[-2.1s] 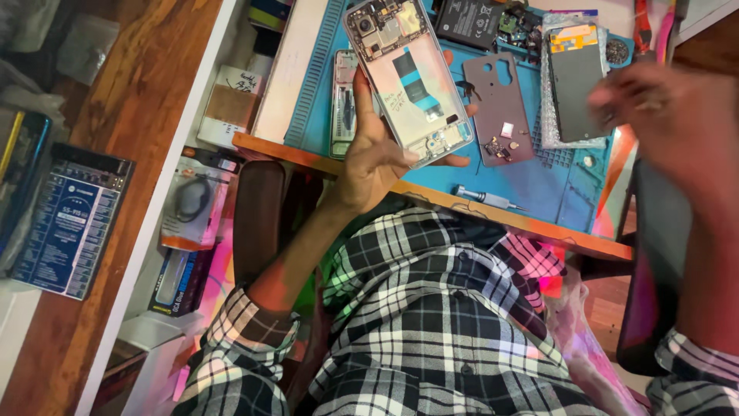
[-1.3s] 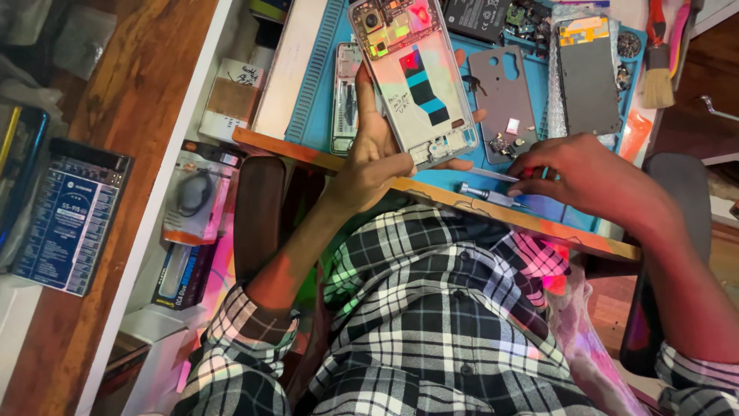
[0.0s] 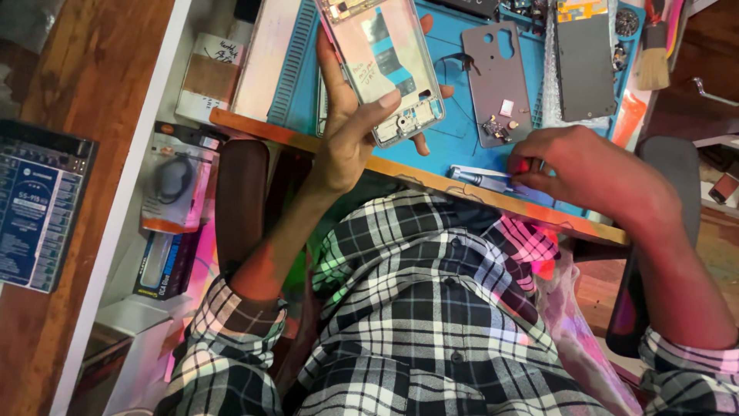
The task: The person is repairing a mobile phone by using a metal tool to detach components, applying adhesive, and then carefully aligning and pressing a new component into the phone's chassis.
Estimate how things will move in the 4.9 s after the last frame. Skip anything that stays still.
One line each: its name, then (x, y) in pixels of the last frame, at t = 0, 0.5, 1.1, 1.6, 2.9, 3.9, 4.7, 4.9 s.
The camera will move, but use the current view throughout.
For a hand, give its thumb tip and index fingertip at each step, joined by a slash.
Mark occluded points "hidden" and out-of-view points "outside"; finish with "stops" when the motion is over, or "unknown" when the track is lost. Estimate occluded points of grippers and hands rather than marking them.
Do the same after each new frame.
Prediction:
silver phone chassis with blue tape: (381, 55) (403, 68) (421, 83) stops
metal tweezers: (491, 173) (530, 100) (528, 123) stops
left hand: (389, 100)/(331, 10) (382, 91)/(374, 13) (392, 99)/(394, 35) (390, 101)/(392, 39) (395, 101)/(397, 44) (396, 101)/(400, 46) (393, 107)/(387, 53) (392, 107)/(386, 52)
right hand: (520, 182)/(515, 167) (528, 158)/(531, 121) (498, 141)/(521, 123) stops

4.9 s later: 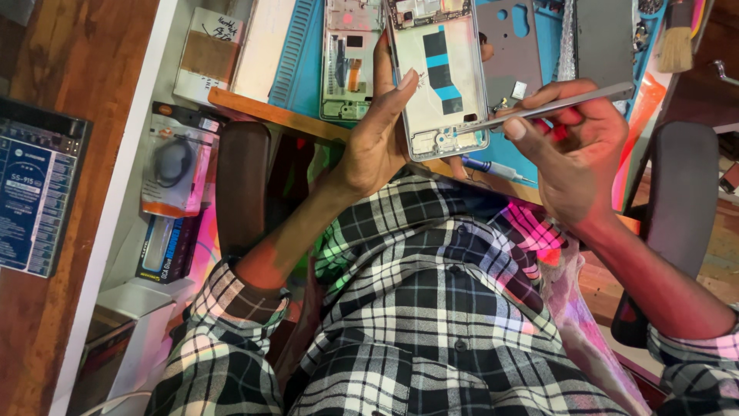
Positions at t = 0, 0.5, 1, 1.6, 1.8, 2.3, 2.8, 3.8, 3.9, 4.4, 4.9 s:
silver phone chassis with blue tape: (438, 62) (442, 65) (423, 55) (428, 67) (418, 57) (393, 56) (392, 63) (393, 68) (393, 67) (401, 66) (401, 67)
metal tweezers: (547, 107) (545, 117) (578, 101) (568, 120) (589, 118) (587, 127) (581, 122) (569, 136) (565, 137) (562, 148) (563, 142)
left hand: (402, 84)/(396, 23) (410, 84)/(411, 11) (449, 114)/(372, 5) (460, 126)/(465, 123) (442, 106)/(453, 99) (465, 132)/(415, 24) (475, 142)/(421, 29) (477, 149)/(419, 39) (476, 147)/(419, 37) (472, 143)/(418, 28) (471, 143)/(419, 37)
right hand: (512, 126)/(535, 109) (516, 126)/(529, 120) (554, 112)/(564, 100) (533, 125)/(553, 108) (552, 119)/(573, 110) (552, 115)/(553, 103) (546, 111)/(551, 97) (534, 119)/(549, 107) (533, 120)/(546, 107) (529, 123)/(540, 119) (530, 122)/(541, 113)

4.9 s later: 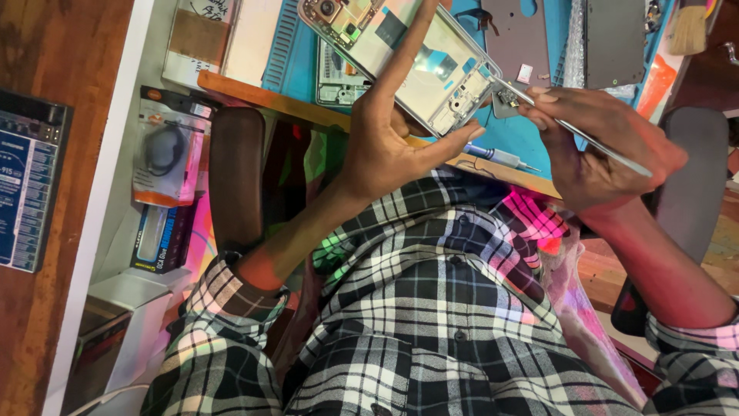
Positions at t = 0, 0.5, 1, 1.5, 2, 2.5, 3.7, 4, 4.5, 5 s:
silver phone chassis with blue tape: (402, 49) (400, 48) (404, 50) (402, 50) (423, 52) stops
metal tweezers: (573, 128) (576, 123) (578, 120) (591, 114) (594, 86) (593, 88) (597, 89) (603, 89) (599, 85) (595, 87)
left hand: (475, 130)/(421, 15) (476, 130)/(421, 17) (477, 132)/(427, 18) (478, 134)/(425, 9) (459, 134)/(438, 14) (460, 139)/(435, 30) (457, 135)/(437, 24) (457, 134)/(438, 26) (458, 139)/(446, 15) (461, 136)/(447, 17)
right hand: (538, 107)/(550, 98) (544, 104)/(553, 96) (548, 100)/(555, 92) (554, 100)/(560, 85) (569, 93)/(568, 84) (563, 90)/(557, 88) (560, 90)/(562, 87) (565, 86)/(562, 89) (563, 82)/(559, 81) (560, 84)/(556, 84)

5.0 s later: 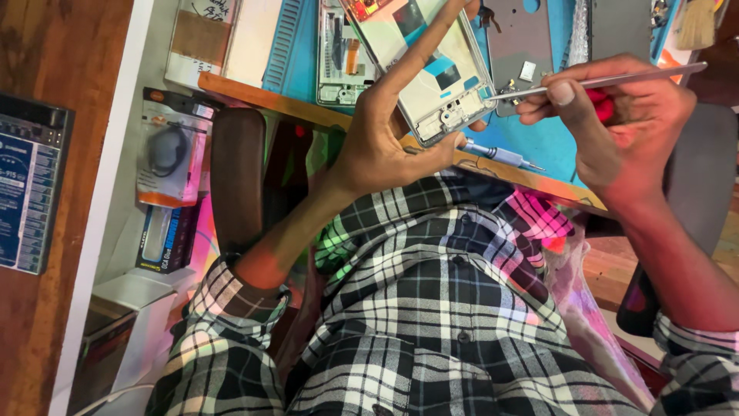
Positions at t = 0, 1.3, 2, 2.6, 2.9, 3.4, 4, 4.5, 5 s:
silver phone chassis with blue tape: (423, 51) (431, 57) (434, 60) (433, 59) (439, 61) (442, 57) (441, 54) (452, 39) (455, 40)
metal tweezers: (596, 83) (536, 143) (511, 127) (550, 78) (600, 73) (676, 67) (533, 105) (554, 93) (555, 96)
left hand: (461, 134)/(444, 14) (457, 143)/(463, 41) (458, 146)/(459, 43) (460, 145)/(462, 40) (466, 145)/(456, 31) (471, 141)/(411, 11) (472, 148)/(397, 2) (459, 99)/(411, 13) (510, 139)/(522, 117)
right hand: (561, 80)/(556, 81) (497, 118)/(501, 102) (497, 125)/(501, 109) (528, 93)/(525, 101) (685, 27)/(679, 37) (733, 5)/(725, 28) (489, 137)/(497, 110) (503, 122)/(499, 100) (511, 123)/(505, 98)

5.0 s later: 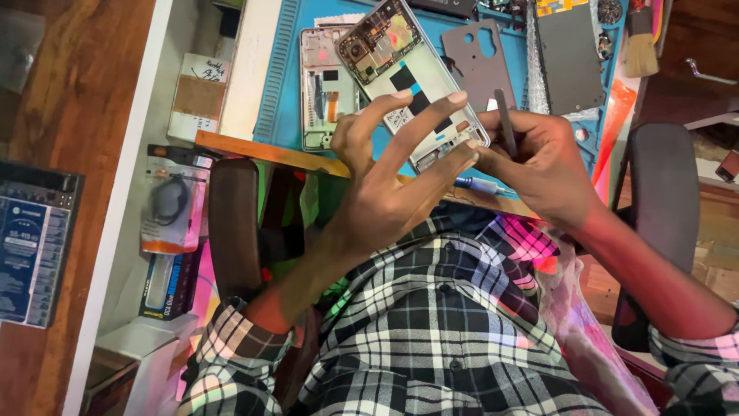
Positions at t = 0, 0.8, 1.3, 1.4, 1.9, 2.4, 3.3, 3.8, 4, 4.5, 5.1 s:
silver phone chassis with blue tape: (412, 86) (418, 83) (418, 81) (413, 82) (411, 85) (418, 81) (432, 49) (299, 83) (280, 73) (290, 75) (297, 77)
metal tweezers: (507, 125) (509, 118) (508, 120) (506, 123) (506, 122) (507, 107) (525, 97) (464, 117) (435, 140) (410, 148) (428, 151)
small silver precision screwdriver: (479, 185) (479, 185) (479, 185) (479, 185) (479, 185) (479, 185) (479, 185) (479, 185) (479, 185) (471, 182) (463, 179)
left hand: (465, 168)/(471, 149) (650, 235)/(688, 217) (440, 128)/(442, 115) (424, 130)/(439, 122) (410, 122)/(454, 117) (585, 204)/(666, 160) (341, 96)/(295, 26) (243, 53)/(290, 9) (219, 46)/outside (233, 46)/(290, 6) (247, 46)/(292, 2)
right hand: (472, 152)/(464, 130) (472, 140)/(464, 131) (473, 143)/(462, 121) (469, 146)/(464, 129) (470, 146)/(458, 129) (480, 140)/(473, 133) (489, 115)/(470, 107) (463, 125)/(451, 106) (430, 148)/(423, 126) (417, 155)/(413, 131) (457, 194)/(449, 170)

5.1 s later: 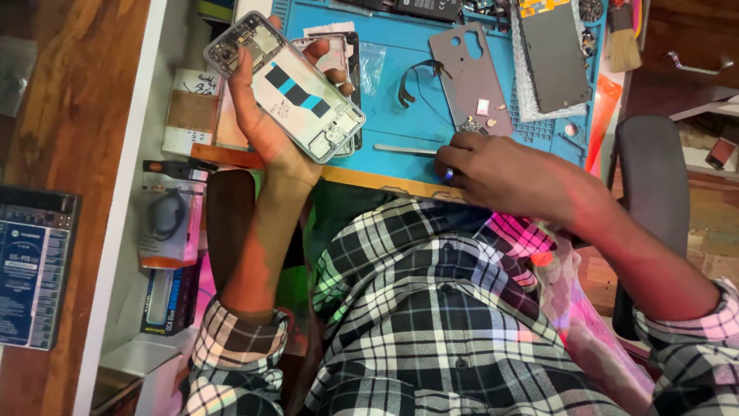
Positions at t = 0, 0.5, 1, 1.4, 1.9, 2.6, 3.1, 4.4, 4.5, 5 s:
silver phone chassis with blue tape: (286, 87) (289, 88) (293, 89) (303, 91) (318, 95) (320, 93) (319, 92) (341, 105) (354, 113) (373, 124)
metal tweezers: (421, 153) (421, 153) (421, 153) (421, 153) (421, 153) (421, 153) (432, 97) (440, 48) (436, 54) (449, 50)
small silver precision screwdriver: (456, 176) (429, 159) (403, 142) (403, 142) (403, 142) (403, 142) (403, 142) (403, 142) (403, 142) hidden
curved black flex cable: (418, 72) (418, 72) (418, 72) (415, 64) (415, 65) (422, 86) (455, 74) hidden hidden hidden
left hand: (235, 59)/(277, 14) (234, 59)/(280, 16) (244, 59)/(290, 19) (254, 60)/(307, 17) (244, 68)/(341, 33) (239, 69)/(348, 54) (240, 69)/(348, 59) (266, 65)/(367, 40) (279, 67)/(384, 49) (310, 76)/(403, 71)
right hand: (452, 191)/(442, 169) (390, 149)/(364, 121) (431, 75)/(422, 51) (432, 52)/(432, 45) (431, 51)/(431, 44) (423, 134)/(427, 116) (448, 142)/(443, 127) (445, 81)/(434, 43) (438, 70)/(426, 43) (431, 73)/(445, 41)

